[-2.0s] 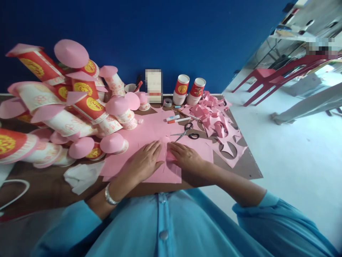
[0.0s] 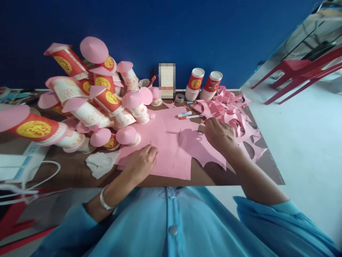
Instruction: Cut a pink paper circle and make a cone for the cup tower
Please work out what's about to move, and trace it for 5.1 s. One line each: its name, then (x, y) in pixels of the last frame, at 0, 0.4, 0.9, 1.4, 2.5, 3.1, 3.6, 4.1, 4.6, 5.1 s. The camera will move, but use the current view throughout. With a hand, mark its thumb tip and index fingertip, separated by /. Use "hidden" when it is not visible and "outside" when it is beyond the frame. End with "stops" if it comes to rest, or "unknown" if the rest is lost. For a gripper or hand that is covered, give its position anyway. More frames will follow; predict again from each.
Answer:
black-handled scissors: (200, 129) (229, 116) (223, 122) (229, 119) (185, 120) (178, 124) stops
scalloped pink paper piece: (200, 148) (200, 148) (209, 150) (198, 140) (170, 141) (157, 143) stops
crumpled white tissue: (102, 163) (102, 163) (102, 163) (102, 163) (102, 163) (102, 163) (96, 160) (99, 160) (97, 158) (88, 160)
left hand: (152, 153)/(155, 156) (198, 123)/(201, 123) (188, 144)/(189, 136) (184, 136)/(182, 136) (160, 144)/(159, 134) (152, 160)/(156, 147) (115, 165)/(116, 160) (108, 166)/(108, 162) (100, 164)/(104, 161) (82, 166)/(83, 160)
right hand: (209, 125)/(207, 127) (229, 115)/(226, 115) (226, 124)/(223, 124) (228, 122)/(225, 118) (187, 122)/(183, 119) (177, 126)/(178, 122) (176, 129)/(175, 126) (174, 133)/(174, 132) (175, 134)/(176, 133) (174, 135)/(175, 135)

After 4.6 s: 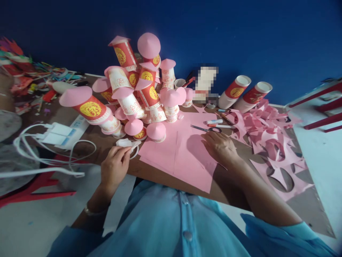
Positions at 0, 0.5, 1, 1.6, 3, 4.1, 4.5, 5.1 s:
crumpled white tissue: (127, 144) (119, 144) (122, 155) (151, 143) (129, 141) (130, 146) stops
thin metal bangle ring: (131, 150) (131, 150) (128, 155) (187, 149) (187, 145) stops
left hand: (129, 151)/(132, 148) (115, 148)/(116, 143) (133, 166)/(133, 166) (147, 156)/(149, 155) (142, 154)/(147, 152) (184, 155)/(187, 134) (172, 158)/(175, 157) (172, 159)/(176, 156)
right hand: (203, 139)/(203, 138) (202, 140)/(202, 140) (183, 162)/(179, 160) (199, 156)/(196, 157) (207, 146)/(203, 149) (208, 141)/(205, 135) (197, 150)/(195, 149) (196, 151)/(193, 152)

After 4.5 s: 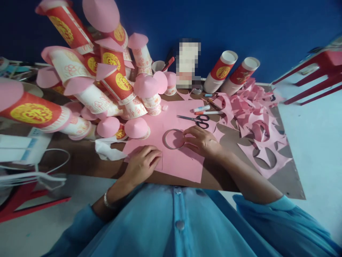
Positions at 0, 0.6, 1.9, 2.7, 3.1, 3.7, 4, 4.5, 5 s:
white marker pen: (209, 113) (209, 113) (209, 113) (207, 113) (207, 113) (204, 120) (192, 135) (204, 130) (230, 108)
orange-red marker cap: (199, 113) (199, 113) (199, 113) (199, 113) (199, 113) (195, 122) (182, 139) (187, 136) (190, 122)
left hand: (159, 156)/(162, 154) (159, 156)/(163, 152) (177, 151)/(186, 143) (175, 147)/(184, 140) (177, 146)/(185, 140) (185, 144)/(185, 130) (182, 138)/(186, 134) (187, 138)/(189, 137) (196, 115)/(197, 114)
right hand: (185, 143)/(182, 142) (184, 144)/(181, 145) (196, 132)/(193, 130) (210, 120)/(206, 119) (213, 112)/(207, 105) (209, 120)/(205, 118) (199, 134)/(193, 133) (206, 128)/(205, 129) (237, 106)/(238, 113)

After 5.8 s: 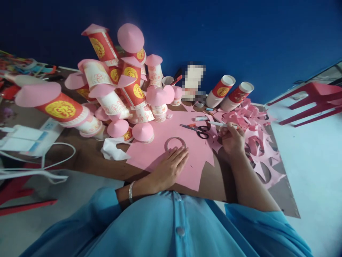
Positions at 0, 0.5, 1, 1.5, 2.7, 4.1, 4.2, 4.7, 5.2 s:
left hand: (180, 165)/(189, 155) (180, 164)/(189, 156) (165, 155)/(167, 153) (169, 156)/(172, 154) (176, 166)/(183, 160) (179, 155)/(182, 138) (178, 155)/(181, 137) (174, 153)/(179, 136) (176, 154)/(180, 139)
right hand: (227, 123)/(229, 129) (226, 124)/(227, 128) (226, 123)/(227, 128) (225, 124)/(227, 127) (223, 126)/(225, 127) (224, 124)/(225, 126) (224, 124)/(225, 126) (224, 124)/(225, 126) (222, 123)/(222, 125)

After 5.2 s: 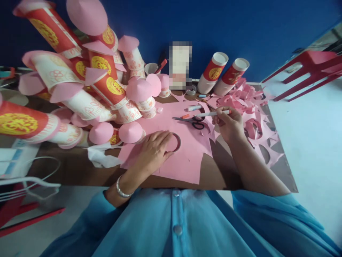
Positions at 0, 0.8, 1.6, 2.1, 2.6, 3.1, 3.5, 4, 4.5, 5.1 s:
white marker pen: (211, 114) (179, 119) (166, 123) (180, 122) (189, 145) (183, 160) (183, 164) (179, 118) (170, 126) (169, 128)
left hand: (172, 151)/(174, 135) (170, 151)/(170, 134) (170, 151)/(170, 133) (171, 151)/(170, 133) (171, 151)/(170, 132) (172, 151)/(170, 131) (170, 152)/(169, 132) (171, 151)/(169, 133) (168, 151)/(168, 137) (160, 135)/(167, 125)
right hand: (216, 111)/(217, 112) (177, 114)/(180, 116) (163, 119)/(166, 120) (177, 118)/(182, 119) (189, 145)/(189, 146) (183, 164)/(182, 166) (185, 170)/(182, 169) (178, 146)/(176, 125) (173, 152)/(167, 130) (173, 151)/(167, 133)

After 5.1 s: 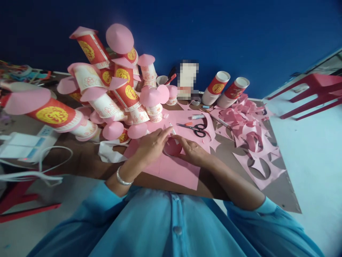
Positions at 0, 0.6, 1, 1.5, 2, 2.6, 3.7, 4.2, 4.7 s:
white marker pen: (173, 132) (173, 136) (169, 140) (162, 140) (155, 147) (154, 148) (156, 140) (154, 147) (155, 159)
left hand: (164, 138)/(171, 129) (164, 137)/(167, 134) (161, 139)/(165, 137) (162, 139)/(164, 139) (158, 147)/(160, 145) (154, 148)/(157, 145) (158, 140)/(158, 139) (157, 146)/(157, 146) (155, 157)/(158, 155)
right hand: (175, 155)/(171, 136) (176, 154)/(175, 130) (175, 155)/(177, 129) (175, 154)/(176, 129) (175, 154)/(175, 130) (177, 155)/(174, 131) (176, 154)/(171, 132) (176, 154)/(173, 131) (176, 154)/(174, 130)

